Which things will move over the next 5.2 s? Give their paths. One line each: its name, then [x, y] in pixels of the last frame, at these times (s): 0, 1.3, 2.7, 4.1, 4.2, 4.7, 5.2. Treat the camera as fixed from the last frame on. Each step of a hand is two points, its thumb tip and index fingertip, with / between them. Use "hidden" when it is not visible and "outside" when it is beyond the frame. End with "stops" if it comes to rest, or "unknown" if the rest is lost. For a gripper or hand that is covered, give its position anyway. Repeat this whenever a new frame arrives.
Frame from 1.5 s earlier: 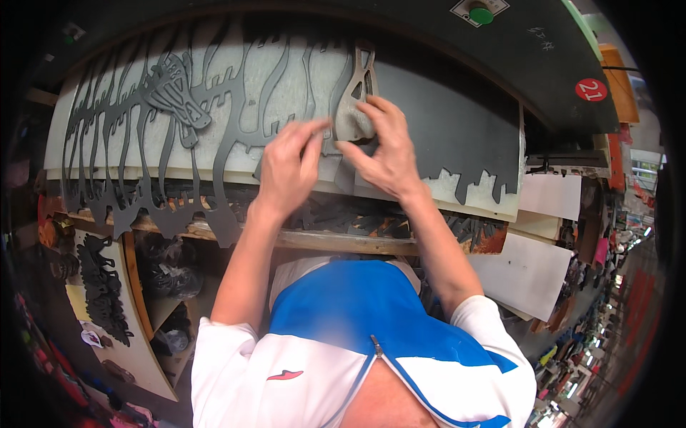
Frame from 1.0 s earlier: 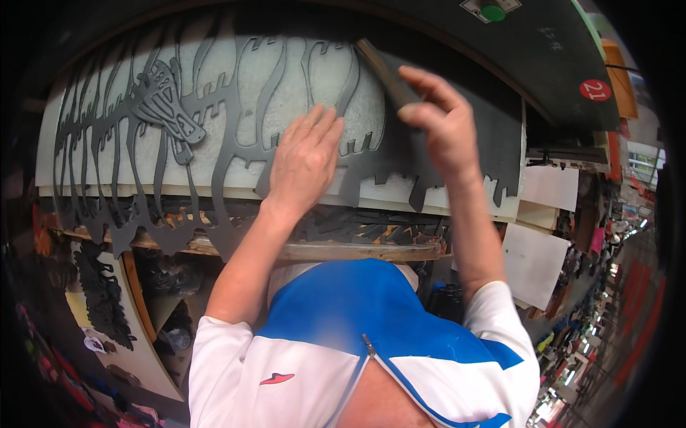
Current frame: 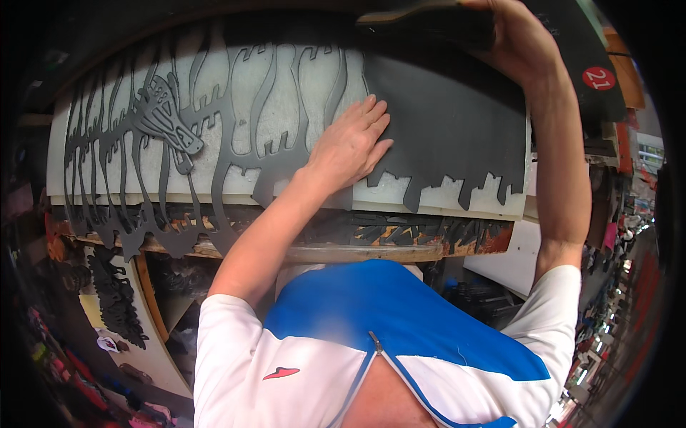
metal cutting die: [429, 24] [418, 134] [387, 84] hidden hidden hidden hidden
gray slotted cut piece: hidden [159, 113] [146, 127] stops
sliding cutting board with gray sheet: [284, 123] [284, 123] [284, 123] [284, 123] [284, 123] [284, 123] [379, 147]
left hand: [385, 143]/[382, 110] [121, 71]/[120, 77] [358, 48]/[375, 34] [312, 162]/[304, 162] [302, 155]/[294, 155] [314, 147]/[297, 153] [305, 209]/[293, 222]
right hand: [461, 3]/outside [418, 169]/[443, 134] [364, 149]/[385, 107] [408, 169]/[408, 171] [394, 168]/[395, 172] [357, 163]/[354, 160] [342, 217]/[339, 211]

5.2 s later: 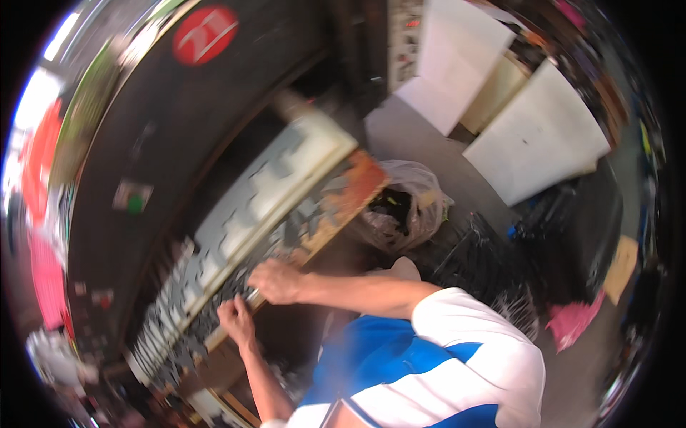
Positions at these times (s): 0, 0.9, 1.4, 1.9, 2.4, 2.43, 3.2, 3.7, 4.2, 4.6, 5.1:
metal cutting die: hidden [189, 246] [136, 265] [152, 276] [180, 239] [185, 240] [185, 240] [185, 240] [234, 213] [209, 225] [204, 237]
gray slotted cut piece: hidden hidden [165, 249] [165, 249] [165, 249] [164, 248] [163, 188] [145, 287] [154, 308] [129, 310] [129, 310]
sliding cutting board with gray sheet: [230, 235] [192, 274] stops
left hand: [239, 301]/[241, 312] [185, 229]/[181, 208] [177, 229]/[182, 213] [172, 248]/[183, 226] [187, 229]/[195, 227] [185, 229]/[192, 227] [188, 235]/[199, 229] [191, 265]/[202, 263] [156, 307]/[146, 315] [221, 270]/[215, 267] [225, 285]/[217, 282]
right hand: [258, 290]/[255, 287] [190, 234]/[194, 199] [188, 261]/[164, 221] [206, 276]/[175, 247] [219, 226]/[194, 203] [219, 228]/[193, 208] [187, 137]/[197, 151] [218, 261]/[195, 257] [247, 222]/[241, 187] [237, 213]/[204, 214] [224, 236]/[211, 241]

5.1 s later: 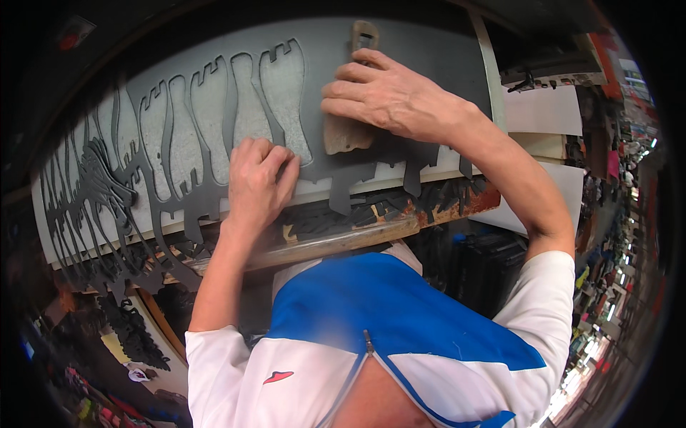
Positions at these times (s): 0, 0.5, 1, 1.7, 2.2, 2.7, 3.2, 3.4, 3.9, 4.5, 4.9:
metal cutting die: [354, 98] [326, 92] [332, 80] [333, 79] hidden hidden hidden hidden [384, 84] [382, 72] [413, 46]
sliding cutting board with gray sheet: [247, 128] [247, 128] [247, 128] [263, 124] [241, 125] [234, 99] [276, 77] [278, 102] [258, 140] stops
left hand: [292, 167]/[286, 158] [323, 168]/[313, 134] [305, 170]/[298, 142] [309, 199]/[306, 201] [296, 142]/[289, 148] [328, 116]/[312, 117] [350, 105]/[338, 105] [365, 150]/[353, 152] [367, 167]/[371, 147] [336, 126]/[341, 99] [372, 126]/[372, 92]
right hand: [359, 110]/[329, 101] [346, 121]/[350, 91] [334, 134]/[359, 84] [318, 119]/[359, 66] [384, 30]/[382, 24] [385, 106]/[386, 103] [405, 99]/[405, 93] [413, 137]/[415, 132] [373, 125]/[376, 88] [402, 110]/[397, 68] [455, 29]/[419, 21]

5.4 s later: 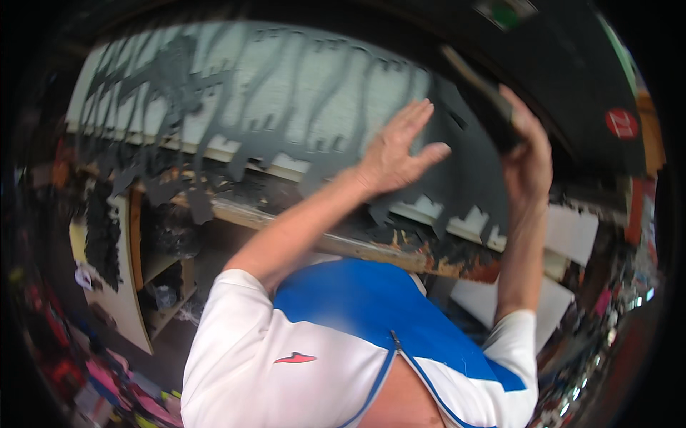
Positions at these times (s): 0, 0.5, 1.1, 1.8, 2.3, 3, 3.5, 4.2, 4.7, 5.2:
metal cutting die: [482, 96] [453, 145] [451, 176] [453, 176] [453, 176] [453, 176] [453, 176] [453, 176] [453, 176] [444, 155]
gray slotted cut piece: hidden [430, 159] [207, 80] [289, 70] [299, 79] [287, 92] [175, 79] [237, 46] stops
small gray scrap strip: hidden hidden hidden hidden hidden [389, 128] [484, 132] [488, 117] [514, 163] [533, 208]
left hand: [449, 161]/[434, 111] [418, 139]/[415, 154] [193, 42]/[193, 44] [268, 8]/[273, 7] [315, 114]/[321, 125] [292, 125]/[293, 134] [166, 70]/[148, 70] [404, 89]/[409, 79] [384, 79]/[391, 74] [392, 95]/[399, 88]
right hand: [519, 111]/[498, 89] [470, 170]/[462, 144] [437, 210]/[467, 179] [308, 162]/[309, 144] [353, 140]/[371, 132] [398, 136]/[387, 147] [488, 134]/[486, 140] [475, 121]/[476, 118] [475, 153]/[478, 153] [422, 185]/[450, 154]

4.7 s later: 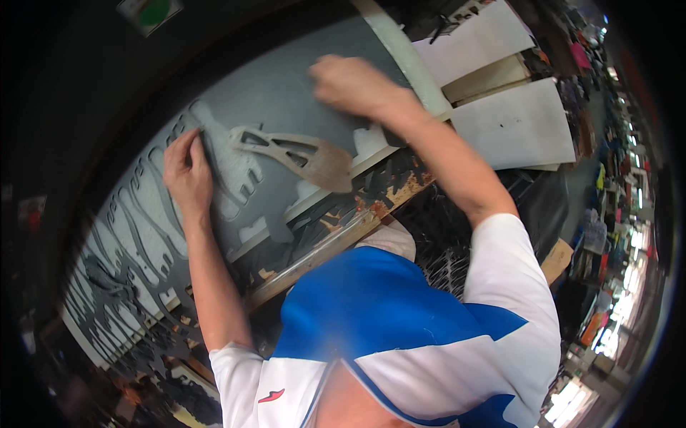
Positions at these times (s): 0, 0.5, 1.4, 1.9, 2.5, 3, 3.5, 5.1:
metal cutting die: [297, 157] [280, 155] [291, 125] [260, 122] [266, 110] [252, 86] hidden [254, 102]
small gray scrap strip: [342, 76] [411, 85] stops
small dark gray scrap: hidden hidden [260, 130] [260, 182] hidden hidden hidden hidden
sliding cutting board with gray sheet: [230, 177] [230, 177] [230, 177] [230, 177] [230, 177] [214, 159] [186, 150] [211, 199]
left hand: [196, 143]/[196, 132] [210, 150]/[209, 137] [256, 140]/[249, 134] [252, 189]/[245, 189] [277, 243]/[272, 242] [276, 213]/[268, 212] [216, 173]/[212, 177] [291, 202]/[288, 199]
right hand: [324, 88]/[329, 83] [308, 177]/[297, 129] [278, 125]/[276, 84] [254, 127]/[233, 99] [307, 176]/[294, 130] [288, 123]/[283, 98] [158, 32]/[159, 25] [275, 107]/[277, 72]

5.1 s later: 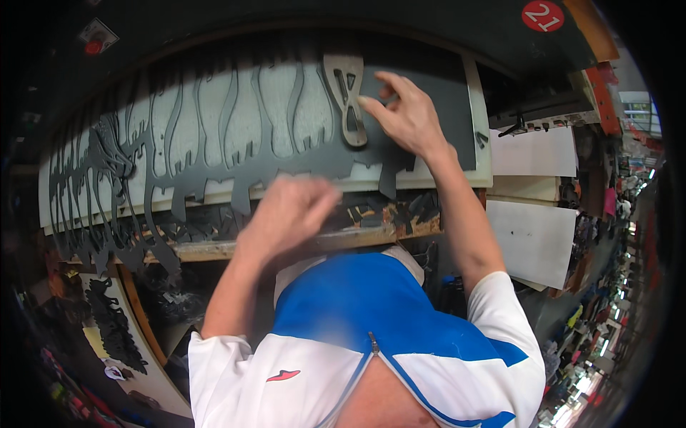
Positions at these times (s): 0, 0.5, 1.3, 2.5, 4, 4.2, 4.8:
metal cutting die: [346, 94] [368, 112] [407, 186] [380, 123] hidden hidden hidden
gray slotted cut piece: hidden hidden [209, 109] [152, 148] hidden hidden hidden
left hand: [327, 194]/[325, 191] [311, 89]/[317, 68] [163, 97]/[179, 89] [367, 189]/[368, 145] [328, 105]/[320, 110] [355, 112]/[349, 112] [350, 97]/[345, 98]
right hand: [362, 110]/[377, 83] [351, 102]/[380, 49] [377, 206]/[449, 159] [381, 164]/[384, 133] [379, 35]/[376, 29] [385, 104]/[383, 101] [368, 98]/[366, 92]

